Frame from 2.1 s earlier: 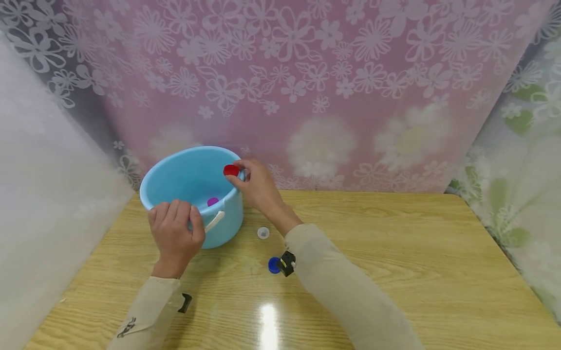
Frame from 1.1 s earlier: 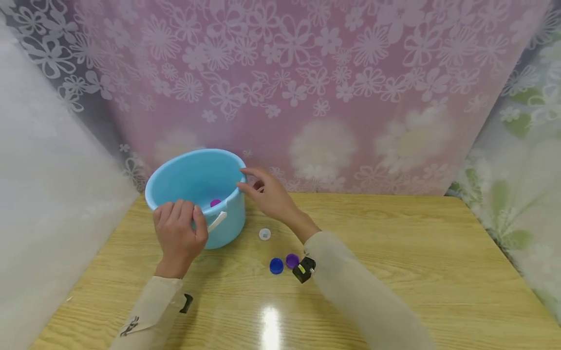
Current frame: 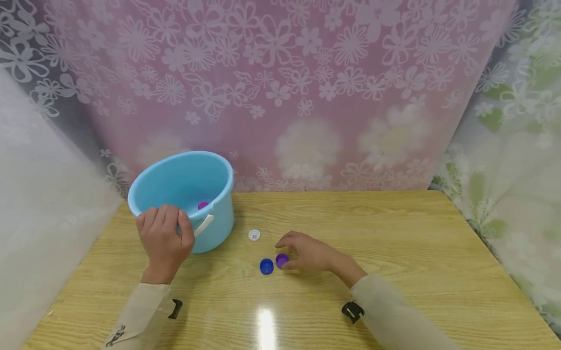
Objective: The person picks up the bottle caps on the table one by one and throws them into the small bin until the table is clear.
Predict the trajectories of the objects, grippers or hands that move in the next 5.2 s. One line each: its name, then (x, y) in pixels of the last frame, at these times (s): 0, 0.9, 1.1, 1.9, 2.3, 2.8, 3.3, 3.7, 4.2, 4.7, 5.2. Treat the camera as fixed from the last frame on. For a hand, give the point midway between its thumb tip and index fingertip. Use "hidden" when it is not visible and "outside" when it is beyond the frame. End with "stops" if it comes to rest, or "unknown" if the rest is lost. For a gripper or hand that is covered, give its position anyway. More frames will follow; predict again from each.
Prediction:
purple bottle cap: (282, 261) (284, 260) (284, 260) (283, 254) (281, 233) (270, 201) (249, 172) (224, 176) (218, 179) stops
right hand: (285, 256) (287, 262) (287, 262) (288, 254) (285, 234) (275, 201) (253, 174) (230, 177) (223, 181) stops

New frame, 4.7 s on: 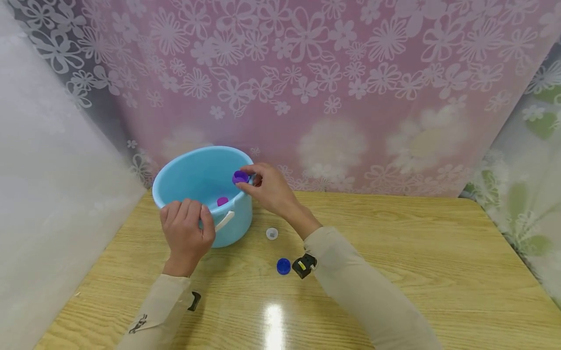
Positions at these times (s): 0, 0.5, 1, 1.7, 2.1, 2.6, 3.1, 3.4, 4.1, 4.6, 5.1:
blue bottle cap: (283, 265) (283, 265) (283, 265) (283, 265) (283, 265) (284, 266) (285, 266) (285, 267) (285, 267) (285, 267) (285, 241)
right hand: (246, 179) (247, 179) (248, 179) (270, 204) (281, 241) (287, 268) (288, 268) (288, 268) (289, 269) (289, 267) (289, 241)

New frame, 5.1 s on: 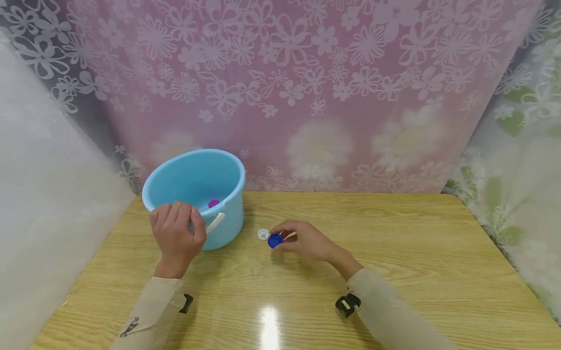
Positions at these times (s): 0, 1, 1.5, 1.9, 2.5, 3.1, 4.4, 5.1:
blue bottle cap: (275, 240) (248, 167) (234, 166) (233, 167) (233, 167) (232, 167) (220, 201) (220, 201)
right hand: (279, 240) (252, 166) (239, 165) (238, 166) (238, 166) (239, 166) (240, 166) (268, 190)

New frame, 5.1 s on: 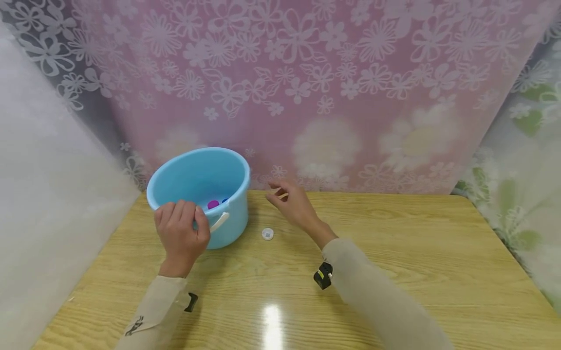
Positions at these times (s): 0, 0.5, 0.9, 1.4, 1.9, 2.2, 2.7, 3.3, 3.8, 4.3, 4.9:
white bottle cap: (267, 233) (267, 233) (267, 233) (267, 233) (269, 234) (269, 230) (275, 196) (266, 158) (243, 157) (238, 162) (239, 162)
right hand: (273, 190) (275, 220) (273, 230) (273, 233) (274, 233) (275, 229) (280, 196) (272, 160) (250, 158) (246, 162) (246, 163)

